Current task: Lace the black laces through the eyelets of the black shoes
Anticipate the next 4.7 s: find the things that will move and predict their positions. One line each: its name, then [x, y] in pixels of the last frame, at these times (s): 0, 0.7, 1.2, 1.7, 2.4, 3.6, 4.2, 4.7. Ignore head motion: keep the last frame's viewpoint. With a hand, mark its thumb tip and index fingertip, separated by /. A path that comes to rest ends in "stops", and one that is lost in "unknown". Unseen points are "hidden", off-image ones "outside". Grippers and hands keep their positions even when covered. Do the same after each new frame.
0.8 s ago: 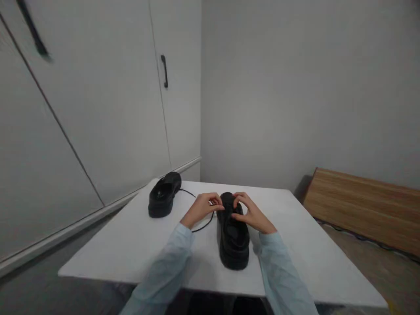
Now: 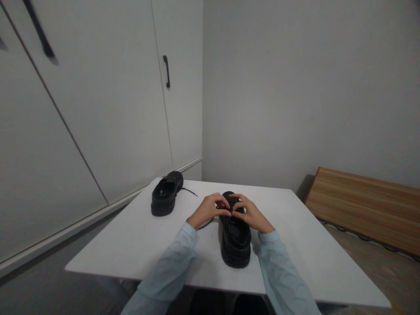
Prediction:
black shoelace: [230, 211] [240, 203] [245, 216] [229, 209] [215, 215] [239, 197] [252, 197] [254, 206]
left hand: [233, 215]/[229, 208] [233, 222]/[234, 200] [233, 220]/[233, 202] [224, 198]/[225, 193] [199, 206]/[199, 206] [240, 209]/[236, 200] [237, 213]/[240, 205] [238, 213]/[239, 204]
right hand: [232, 213]/[232, 215] [254, 194]/[255, 200] [257, 197]/[258, 202] [253, 211]/[252, 217] [244, 195]/[245, 197] [241, 193]/[240, 194] [291, 197]/[290, 199] [281, 188]/[282, 186]

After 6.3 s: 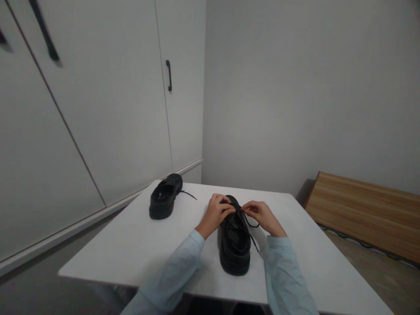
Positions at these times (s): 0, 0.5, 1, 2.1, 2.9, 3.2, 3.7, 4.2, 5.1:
black shoelace: [245, 216] [243, 215] [243, 214] [242, 214] [240, 210] [236, 208] [235, 209] [226, 207] [219, 204]
left hand: [235, 210]/[236, 211] [236, 214]/[237, 212] [235, 215]/[237, 212] [236, 210]/[234, 209] [223, 196]/[223, 198] [217, 189]/[216, 192] [210, 186]/[210, 189] [198, 181]/[198, 184] [191, 181]/[190, 174]
right hand: [244, 211]/[241, 210] [241, 211]/[240, 208] [243, 212]/[241, 208] [242, 208]/[241, 208] [256, 199]/[259, 194] [247, 209]/[247, 205] [247, 215]/[247, 215] [246, 208]/[247, 209] [238, 210]/[237, 207]

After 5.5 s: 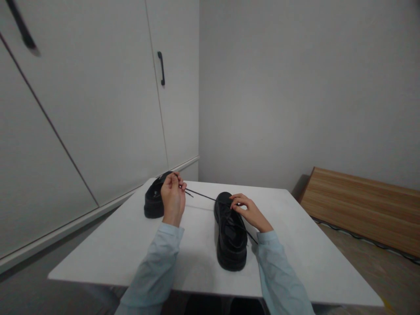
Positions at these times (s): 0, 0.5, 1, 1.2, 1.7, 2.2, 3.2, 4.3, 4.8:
black shoelace: [213, 199] [219, 203] [222, 209] [223, 209] [225, 209] [225, 210] [234, 200] [242, 204] [237, 206]
left hand: [177, 175]/[178, 178] [214, 195]/[214, 196] [218, 209]/[219, 209] [218, 209]/[220, 209] [222, 210]/[222, 208] [222, 208]/[221, 208] [230, 221]/[228, 193] [227, 219]/[226, 198] [233, 215]/[230, 214]
right hand: [233, 206]/[231, 210] [232, 204]/[229, 211] [231, 206]/[227, 212] [230, 206]/[227, 212] [229, 207]/[224, 210] [229, 207]/[226, 211] [243, 190]/[239, 192] [279, 185]/[278, 192] [242, 201]/[241, 196]

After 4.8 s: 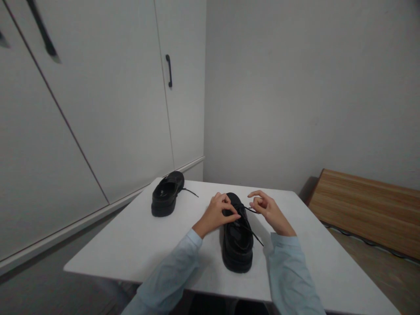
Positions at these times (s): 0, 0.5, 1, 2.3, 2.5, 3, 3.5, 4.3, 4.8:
black shoelace: [245, 208] [244, 211] [242, 210] [234, 209] stops
left hand: [241, 217]/[237, 215] [242, 217]/[241, 214] [241, 215]/[240, 216] [221, 188]/[220, 192] [220, 187]/[219, 192] [217, 187]/[216, 192] [229, 200]/[226, 205] [231, 202]/[228, 204] [226, 201]/[224, 204]
right hand: [250, 202]/[249, 198] [244, 206]/[243, 202] [239, 208]/[238, 203] [242, 219]/[238, 200] [242, 219]/[238, 201] [241, 218]/[238, 202] [241, 208]/[238, 202] [239, 201]/[240, 204] [243, 203]/[245, 205]

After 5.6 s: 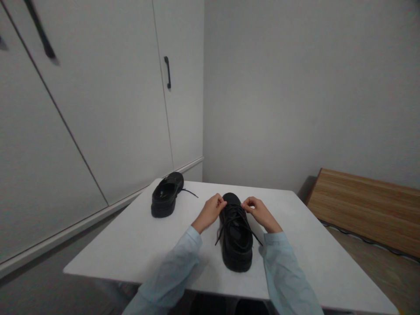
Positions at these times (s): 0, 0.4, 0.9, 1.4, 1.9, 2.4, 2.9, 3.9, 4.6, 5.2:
left hand: [226, 203]/[224, 205] [234, 205]/[232, 205] [233, 205]/[231, 207] [229, 203]/[228, 205] [235, 207]/[234, 205] [229, 203]/[229, 206] [225, 203]/[224, 206] [230, 202]/[230, 201] [233, 208]/[231, 209] [234, 207]/[232, 208]
right hand: [241, 204]/[243, 207] [240, 202]/[242, 205] [238, 204]/[242, 208] [242, 203]/[246, 208] [238, 206]/[239, 203] [242, 205]/[244, 208] [243, 209]/[247, 213] [242, 202]/[243, 202] [240, 207]/[243, 210] [243, 213]/[250, 213]

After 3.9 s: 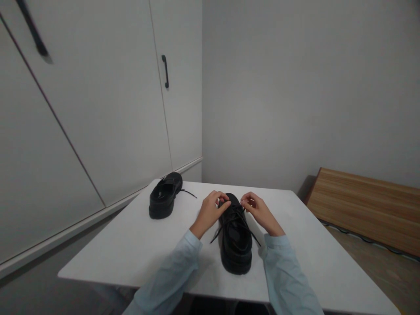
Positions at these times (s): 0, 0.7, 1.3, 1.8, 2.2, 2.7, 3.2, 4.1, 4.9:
left hand: [229, 203]/[229, 202] [232, 208]/[230, 210] [233, 208]/[231, 209] [225, 211]/[225, 211] [222, 214]/[222, 215] [225, 212]/[224, 213] [235, 222]/[229, 218] [237, 214]/[228, 205] [241, 218]/[234, 206]
right hand: [241, 202]/[242, 202] [239, 208]/[242, 211] [243, 213]/[249, 213] [247, 216]/[243, 210] [248, 218]/[245, 215] [244, 213]/[245, 213] [244, 229]/[251, 228] [243, 208]/[241, 209] [240, 202]/[240, 204]

